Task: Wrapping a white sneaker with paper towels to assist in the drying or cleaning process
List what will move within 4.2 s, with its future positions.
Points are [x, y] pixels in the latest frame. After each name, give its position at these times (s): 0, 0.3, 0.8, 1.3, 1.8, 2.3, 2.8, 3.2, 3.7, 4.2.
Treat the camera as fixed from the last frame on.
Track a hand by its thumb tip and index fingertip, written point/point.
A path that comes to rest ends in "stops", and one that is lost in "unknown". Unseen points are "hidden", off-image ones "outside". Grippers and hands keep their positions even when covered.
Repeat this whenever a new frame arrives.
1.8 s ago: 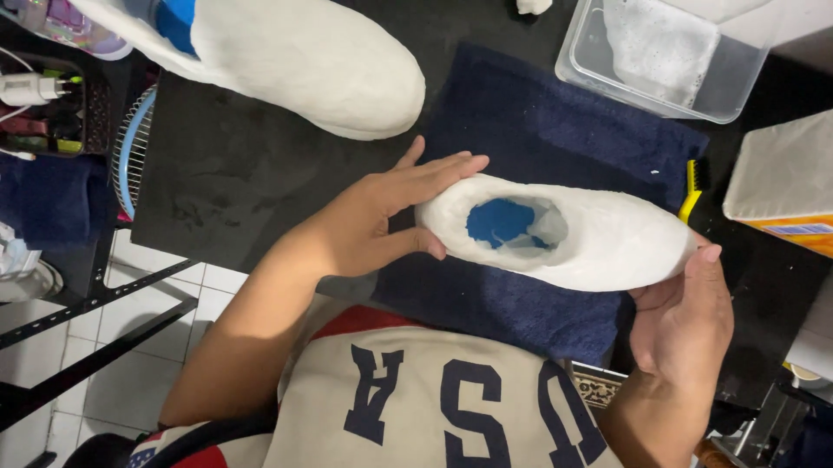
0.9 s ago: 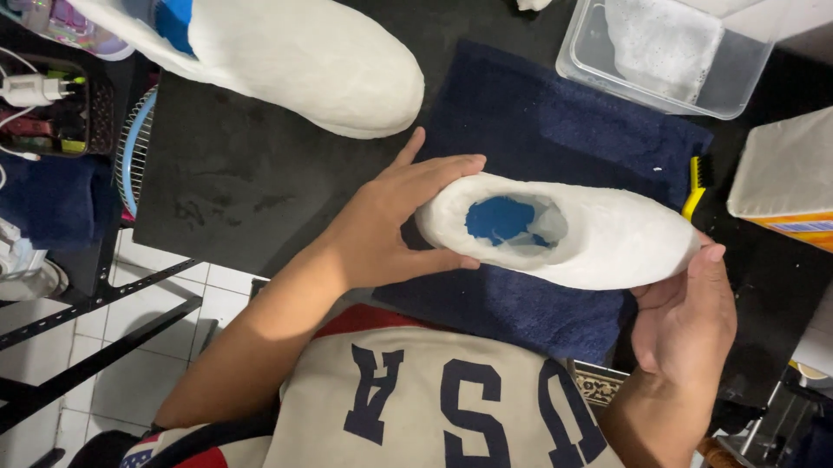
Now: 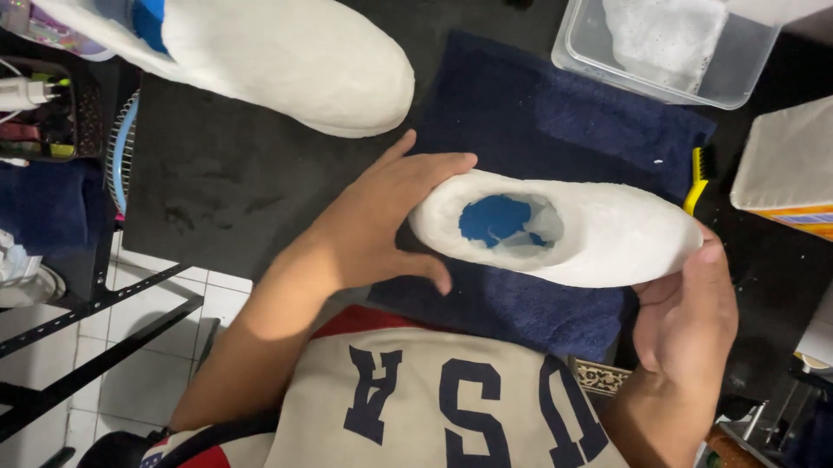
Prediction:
white sneaker wrapped in paper towel: [557, 231] [559, 231] [563, 226] [557, 209] [557, 218] stops
left hand: [456, 292]/[473, 161] [468, 263]/[472, 168] [485, 270]/[480, 166] [474, 264]/[447, 150] [461, 275]/[421, 134] [469, 274]/[455, 162] [466, 272]/[446, 149] [457, 276]/[424, 135] [464, 270]/[445, 146] [460, 273]/[436, 142]
right hand: [716, 251]/[674, 217] [687, 256]/[678, 217] [605, 294]/[713, 198] [595, 297]/[730, 214] [607, 288]/[734, 217] [625, 306]/[737, 225] [641, 316]/[735, 222] [614, 305]/[724, 233] [631, 297]/[726, 228] [651, 296]/[727, 221]

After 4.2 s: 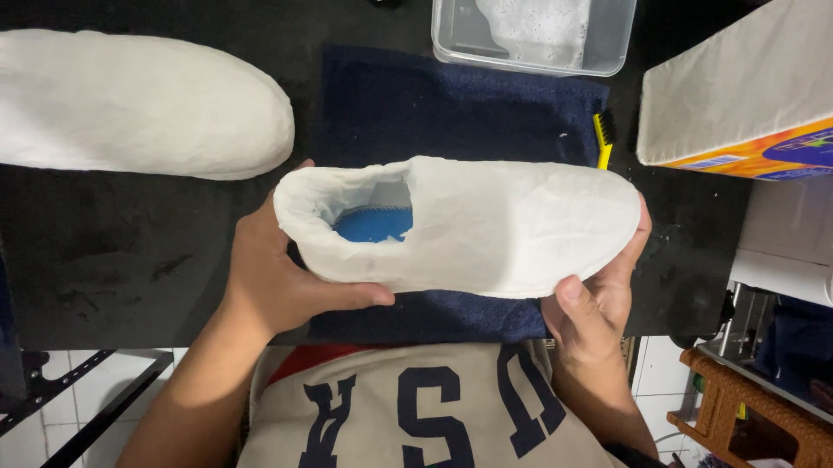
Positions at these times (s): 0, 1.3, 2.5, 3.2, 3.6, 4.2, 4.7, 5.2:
white sneaker wrapped in paper towel: [459, 227] [488, 296] [472, 313] [472, 304] [469, 305] stops
left hand: [381, 300]/[327, 172] [356, 291]/[367, 263] [389, 330]/[399, 325] [391, 319]/[399, 318] [399, 314]/[404, 315] [406, 315]/[409, 314] stops
right hand: [565, 284]/[625, 192] [744, 293]/[642, 245] [628, 240]/[614, 202] [599, 245]/[601, 193] [579, 235]/[596, 200] [579, 228]/[608, 194] [590, 334]/[554, 253] [603, 325]/[565, 229]

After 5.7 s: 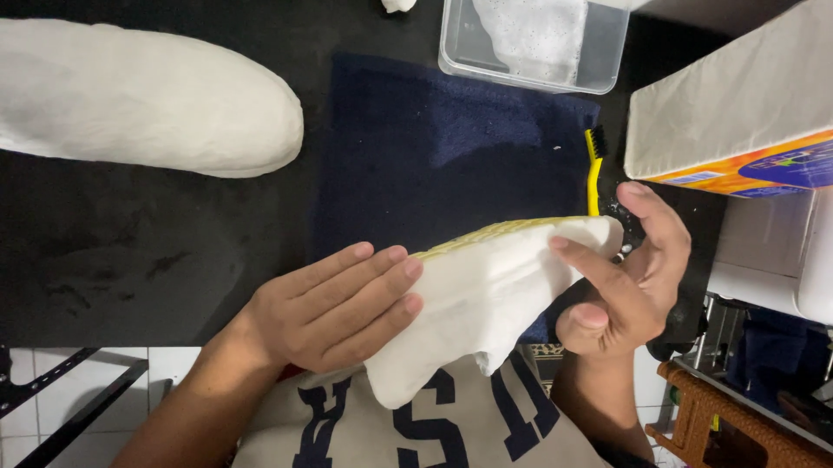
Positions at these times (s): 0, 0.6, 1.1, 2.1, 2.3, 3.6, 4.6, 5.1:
white sneaker wrapped in paper towel: [469, 299] [463, 261] [506, 280] [564, 332] [562, 304] [476, 229] [482, 214] [482, 214]
left hand: [409, 306]/[417, 301] [385, 249]/[358, 224] [384, 340]/[366, 295] [495, 227]/[489, 173] [468, 219]/[467, 175] [362, 247]/[332, 220] [392, 274]/[364, 220] [382, 274]/[376, 238]
right hand: [593, 320]/[559, 237] [642, 244]/[620, 195] [692, 280]/[605, 177] [557, 33]/[514, 2] [542, 7]/outside [618, 260]/[586, 253] unknown

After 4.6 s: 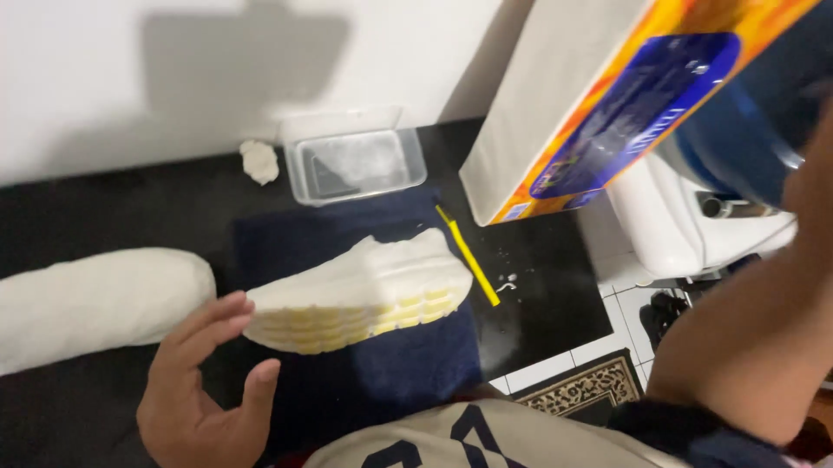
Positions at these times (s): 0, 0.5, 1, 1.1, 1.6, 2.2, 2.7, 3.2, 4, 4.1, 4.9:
white paper towel sheet: hidden hidden [670, 147] [520, 211] [344, 171] [355, 144] [347, 143] [329, 188] [336, 255] [337, 256] [341, 265]
left hand: [269, 351]/[242, 321] [273, 356]/[264, 333] [387, 385]/[362, 315] [421, 395]/[340, 228] [268, 163]/[276, 124] [260, 159]/[253, 129] [238, 147]/[245, 150] [252, 180]/[242, 175] [275, 293]/[277, 280] [273, 295]/[278, 281] [273, 308]/[286, 299]

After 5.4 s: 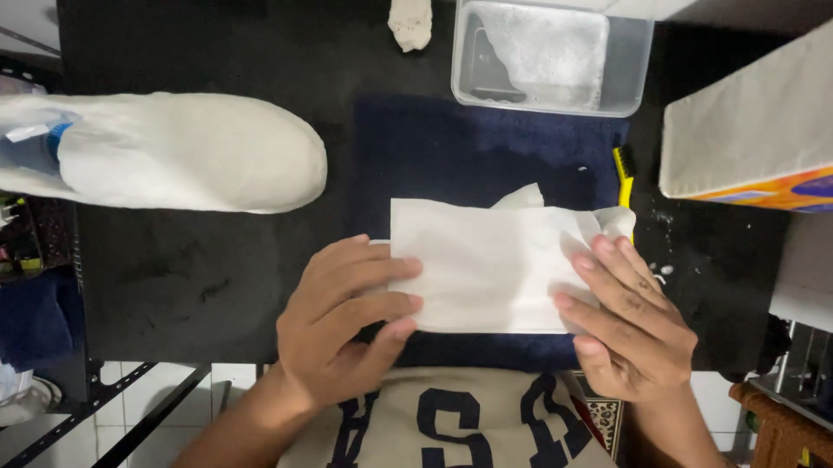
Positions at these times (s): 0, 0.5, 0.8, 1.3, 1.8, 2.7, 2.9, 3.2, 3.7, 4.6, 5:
white sneaker wrapped in paper towel: [501, 264] [492, 281] [491, 284] [488, 280] [486, 278] [493, 270] [494, 267] [493, 269] stops
white paper towel sheet: [488, 266] [492, 291] [492, 294] [493, 288] [491, 286] [495, 280] stops
left hand: [406, 320]/[414, 310] [401, 346]/[400, 324] [404, 345]/[397, 323] [549, 411]/[589, 362] [556, 386]/[589, 339] [509, 381]/[510, 336] [488, 366]/[502, 316] [452, 380]/[432, 286] [477, 373]/[481, 317] [479, 372]/[461, 321] [471, 334]/[481, 317]
right hand: [588, 337]/[567, 298] [597, 296]/[643, 233] [587, 344]/[654, 228] [578, 323]/[652, 231] [612, 306]/[653, 229] [608, 306]/[653, 234] stops

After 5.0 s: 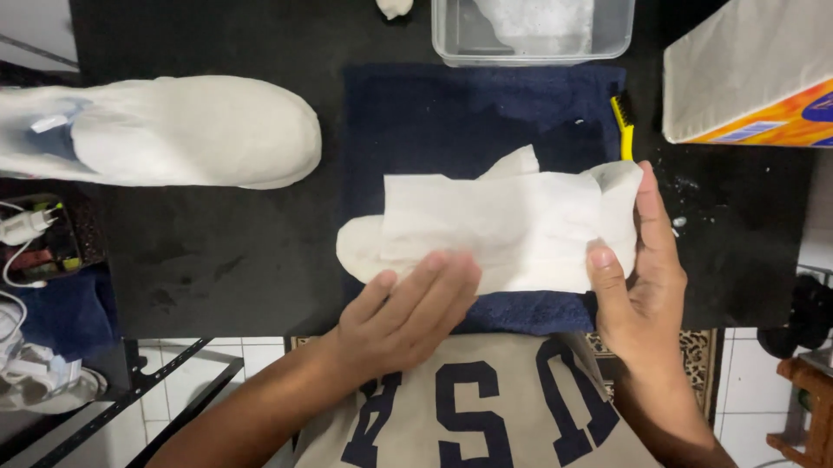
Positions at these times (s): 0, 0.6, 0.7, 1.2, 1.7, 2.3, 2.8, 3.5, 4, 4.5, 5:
white sneaker wrapped in paper towel: [489, 233] [491, 229] [490, 228] [492, 237] [485, 223] [494, 215] [484, 217] [473, 220] [464, 216] stops
white paper towel sheet: [491, 233] [492, 229] [490, 228] [488, 240] [488, 230] [493, 242] [471, 248] [466, 248] [438, 243] [446, 237] [461, 229]
left hand: [468, 288]/[475, 268] [522, 305]/[532, 259] [550, 316]/[573, 272] [458, 325]/[392, 223] [413, 305]/[357, 181] [416, 282]/[348, 191] [389, 257]/[386, 251] [432, 331]/[399, 260] [421, 306]/[381, 231] [449, 297]/[425, 231] [496, 291]/[460, 227]
right hand: [600, 248]/[648, 174] [602, 244]/[648, 173] [602, 243]/[648, 173] [598, 253]/[649, 178] [569, 258]/[669, 169] [560, 261]/[670, 184] [549, 259]/[638, 186] [632, 287]/[707, 235] [481, 268]/[519, 152] [476, 259]/[471, 165] [486, 249]/[456, 189]

